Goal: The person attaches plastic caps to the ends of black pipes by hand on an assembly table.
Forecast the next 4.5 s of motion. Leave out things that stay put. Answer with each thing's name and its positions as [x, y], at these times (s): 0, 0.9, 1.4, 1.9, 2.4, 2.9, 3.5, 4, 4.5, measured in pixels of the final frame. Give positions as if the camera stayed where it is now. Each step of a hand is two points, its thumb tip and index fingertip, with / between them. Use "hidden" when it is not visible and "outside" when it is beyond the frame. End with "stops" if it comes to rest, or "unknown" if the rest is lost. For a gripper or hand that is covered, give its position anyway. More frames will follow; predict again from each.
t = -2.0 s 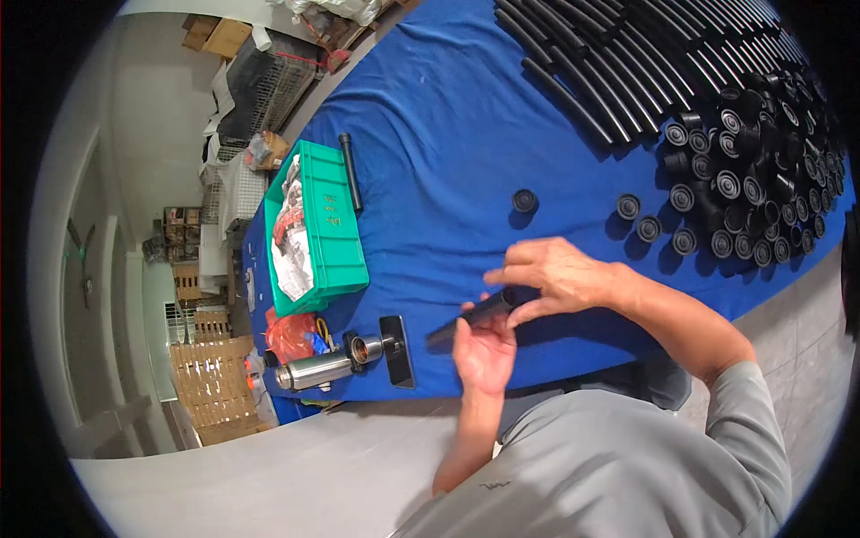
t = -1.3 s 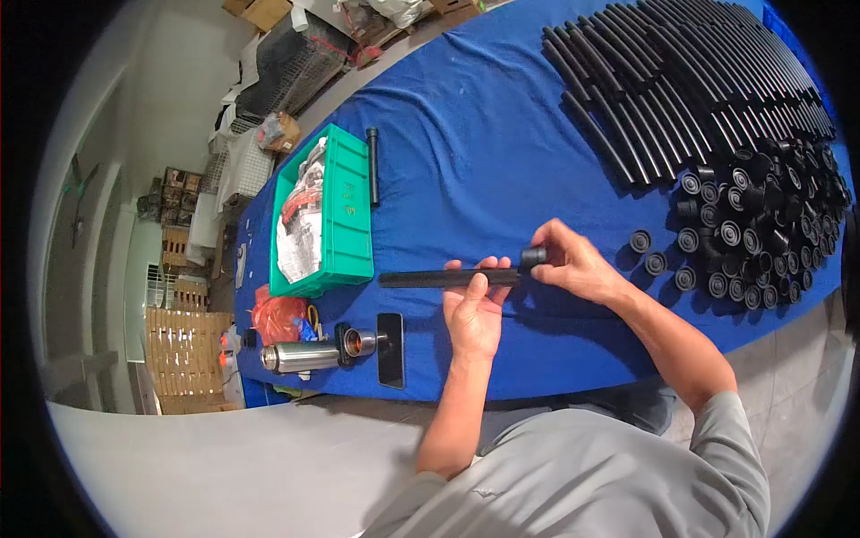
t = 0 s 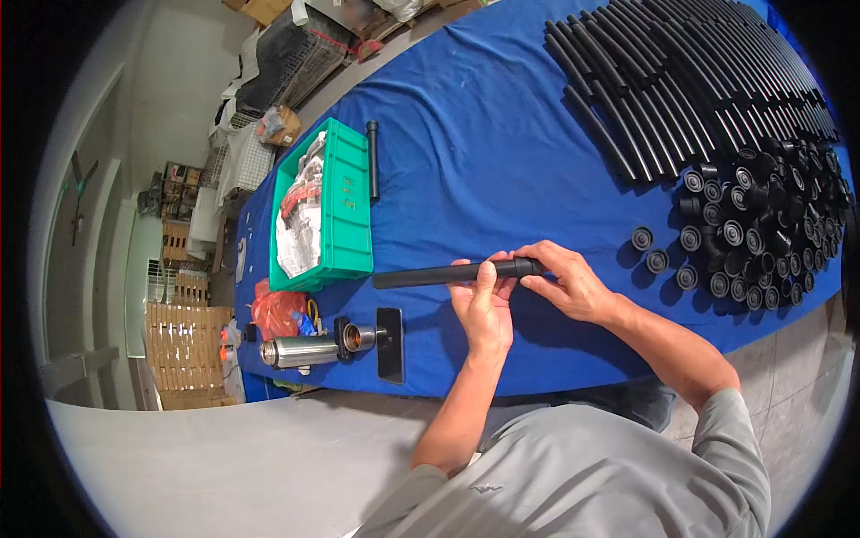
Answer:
black pipe: [450, 274] [474, 262] [475, 262] stops
black plastic cap: [528, 268] [540, 257] [543, 256] stops
left hand: [484, 265]/[467, 258] [465, 266]/[467, 252] [469, 266]/[470, 249] [470, 269]/[471, 254] [473, 266]/[475, 251] [474, 269]/[471, 254] [471, 268]/[473, 253] stops

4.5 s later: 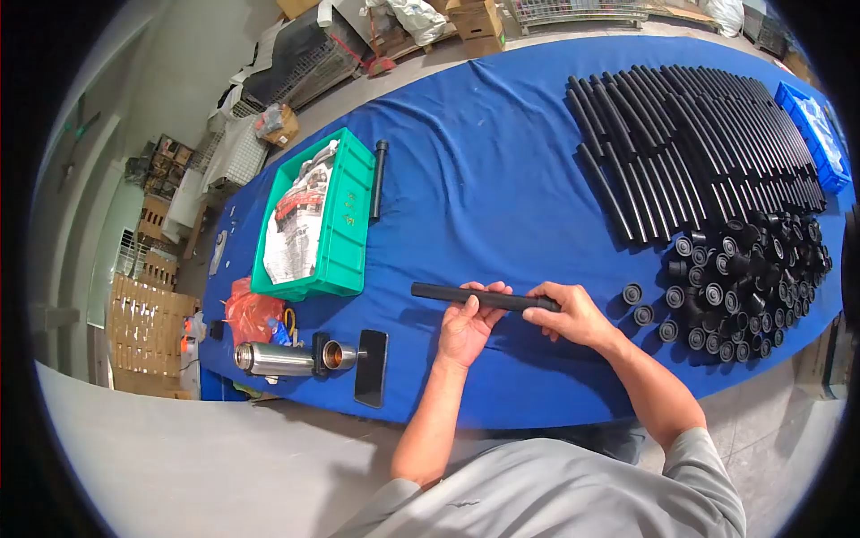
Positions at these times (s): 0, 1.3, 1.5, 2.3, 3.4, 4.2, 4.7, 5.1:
black pipe: [482, 297] [486, 295] [491, 284] [374, 251] [373, 245] [369, 239] [370, 239] [368, 266]
black plastic cap: [548, 305] [554, 300] [559, 290] [376, 217] stops
left hand: [473, 297]/[480, 286] [474, 293]/[487, 282] [500, 310]/[493, 295] [384, 263]/[366, 261] [380, 251]/[372, 256] [376, 253]/[367, 243] [380, 258]/[367, 241] [487, 246]/[479, 232]
right hand: [528, 316]/[528, 300] [532, 303]/[528, 296] [538, 294]/[534, 287] [531, 302]/[534, 268] [529, 309]/[527, 289] [530, 312]/[526, 296] [529, 313]/[527, 298] [529, 316]/[530, 303]

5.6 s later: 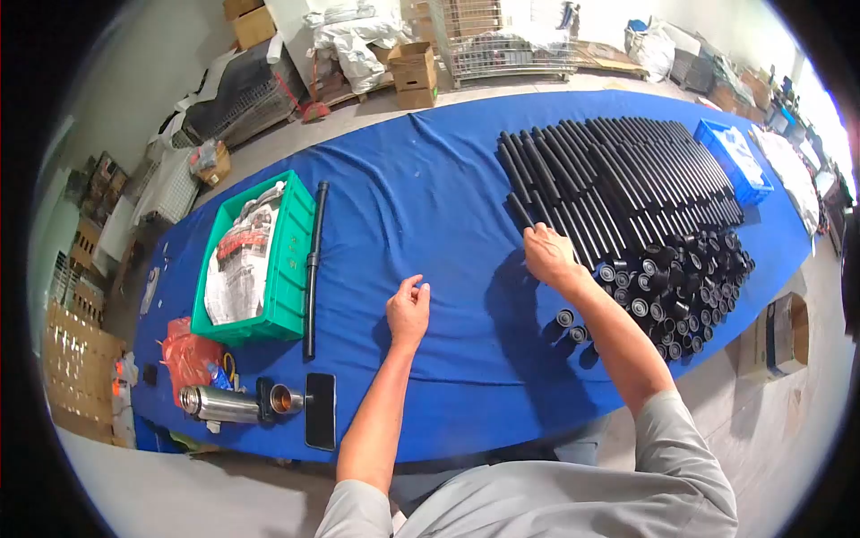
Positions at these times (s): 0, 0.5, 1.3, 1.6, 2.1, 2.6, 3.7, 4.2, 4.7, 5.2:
black pipe: [523, 217] [507, 234] [438, 295] stops
black pipe: hidden hidden hidden [541, 162] [493, 179] [497, 196] stops
black pipe: hidden hidden hidden hidden hidden [561, 158] [497, 179] [503, 185] stops
left hand: [426, 284]/[420, 277] [426, 285]/[420, 277] [442, 288]/[427, 267] [443, 288]/[428, 270] [442, 289]/[428, 273] [443, 289]/[429, 275] [443, 288]/[429, 273] [452, 293]/[439, 284] stops
right hand: [534, 251]/[533, 242] [516, 251]/[520, 243] [547, 185]/[549, 180] [539, 180]/[543, 175] [504, 201]/[510, 193] [564, 180]/[567, 178] [496, 223]/[511, 207] [516, 290]/[526, 280] [563, 346]/[559, 304] [565, 321]/[555, 300]

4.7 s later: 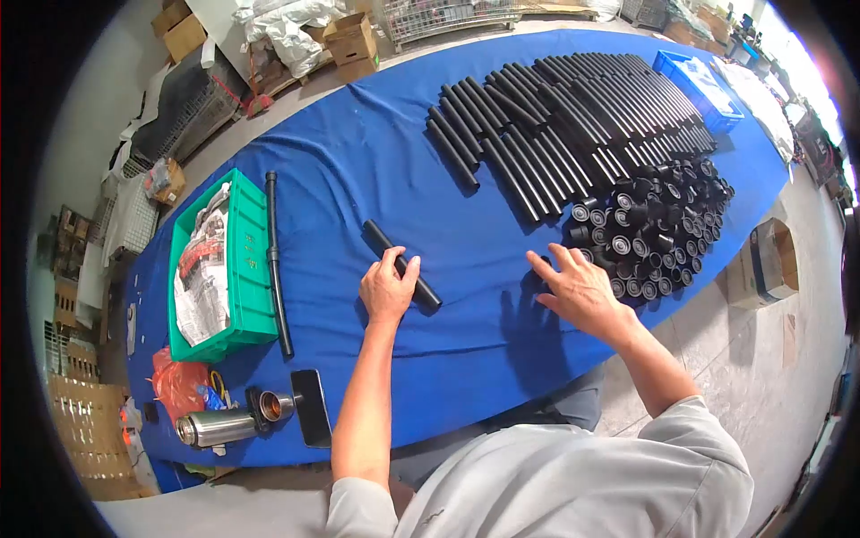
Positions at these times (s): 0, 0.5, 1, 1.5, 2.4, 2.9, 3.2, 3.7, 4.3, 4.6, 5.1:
black pipe: [402, 266] [401, 265] [401, 267] [402, 266] [398, 258] [400, 261] [400, 261] [398, 261] [396, 263] [395, 266] [422, 346]
black pipe: [453, 156] [453, 156] [453, 156] [436, 151] [416, 255] stops
black pipe: [456, 139] [456, 139] [456, 139] [441, 136] [422, 230] [424, 239] stops
black pipe: [462, 126] [462, 126] [462, 126] [450, 126] [434, 223] [435, 231] stops
black pipe: [512, 182] [512, 182] [512, 182] [512, 182] [512, 182] [499, 165] [477, 187] [445, 225] [450, 231] stops
left hand: [417, 260]/[402, 252] [417, 263]/[402, 255] [416, 261]/[402, 253] [417, 260]/[403, 254] [412, 255]/[396, 241] [414, 257]/[391, 241] [411, 256]/[391, 240] [407, 258]/[395, 241] [402, 259]/[384, 240] [399, 263]/[368, 236] [415, 338]/[408, 338]
right hand: [544, 297]/[532, 253] [543, 270]/[527, 249] [451, 173]/[466, 141] [444, 178]/[449, 153] [440, 270]/[443, 248] [518, 192]/[518, 189] [492, 206]/[495, 201] [465, 244]/[472, 234] [496, 246]/[496, 232] [478, 246]/[472, 214] [448, 369]/[418, 330]

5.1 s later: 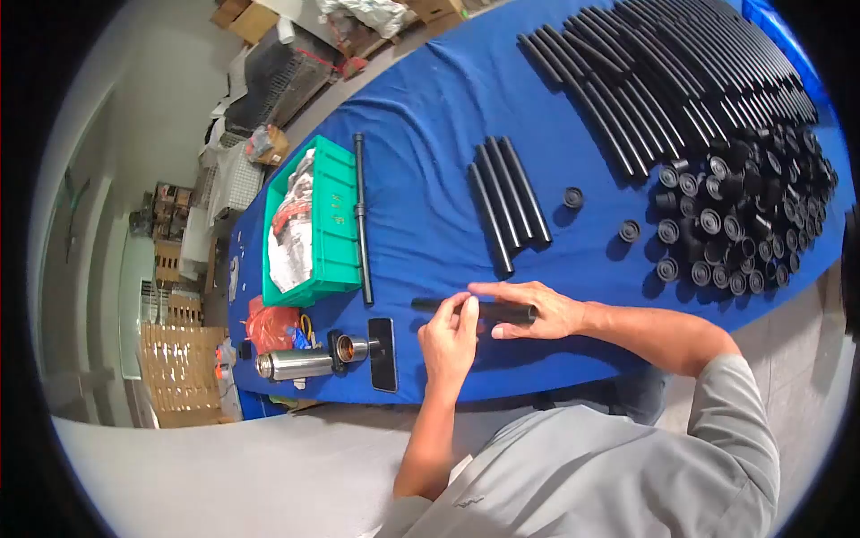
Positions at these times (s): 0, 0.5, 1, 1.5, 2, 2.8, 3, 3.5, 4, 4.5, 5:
black pipe: [477, 309] [509, 323] [518, 338] [516, 320] [454, 299] [494, 322] [495, 320] [477, 337] [457, 321] [436, 305] [440, 302]
black plastic cap: [572, 198] [572, 198] [572, 198] [572, 198] [572, 198] [572, 198] [572, 198] [559, 214] [546, 229] [514, 287] [515, 285]
left hand: [472, 300]/[470, 298] [503, 332]/[476, 305] [508, 356]/[502, 337] [509, 347]/[499, 324] [469, 316]/[468, 295] [485, 343]/[506, 326] [479, 336]/[500, 318] [454, 340]/[472, 329] [443, 325]/[455, 314] [472, 302]/[452, 285] [479, 294]/[461, 284]
right hand: [496, 337]/[473, 292] [508, 340]/[507, 319] [523, 360]/[506, 339] [524, 339]/[511, 321] [512, 339]/[496, 282] [520, 330]/[503, 311] [518, 332]/[506, 308] [573, 225]/[560, 196] [558, 246]/[552, 217] [514, 301]/[499, 281] [515, 299]/[508, 274]

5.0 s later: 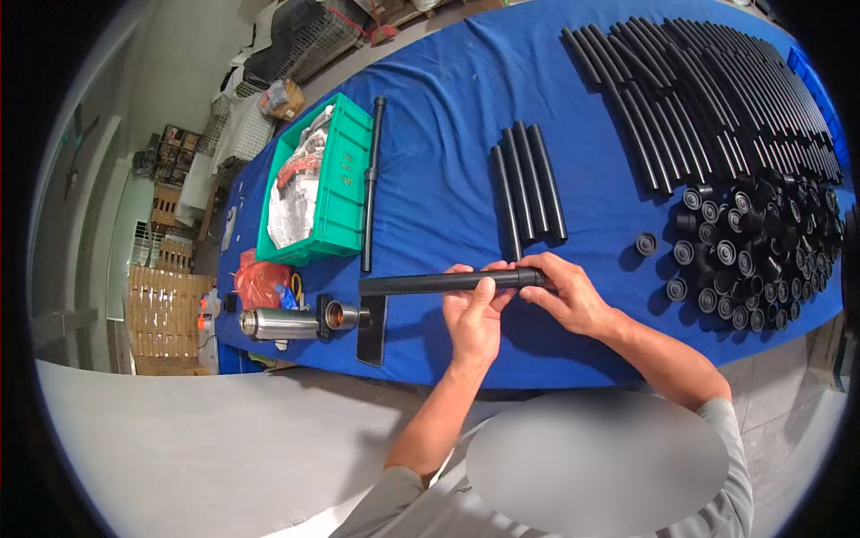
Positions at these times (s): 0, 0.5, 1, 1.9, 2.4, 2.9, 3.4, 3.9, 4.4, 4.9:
black pipe: [446, 282] [448, 278] [474, 271] stops
black plastic cap: [529, 277] [533, 273] [546, 275] [543, 276] [541, 278] stops
left hand: [488, 280]/[470, 267] [493, 273]/[477, 260] [462, 272]/[463, 252] stops
right hand: [524, 292]/[520, 265] [529, 285]/[527, 257] [525, 284]/[527, 270] [526, 288]/[526, 263] [524, 291]/[531, 272] [526, 291]/[530, 275] [526, 292]/[527, 269] [525, 294]/[525, 270] [524, 297]/[530, 287] [521, 293]/[525, 279]

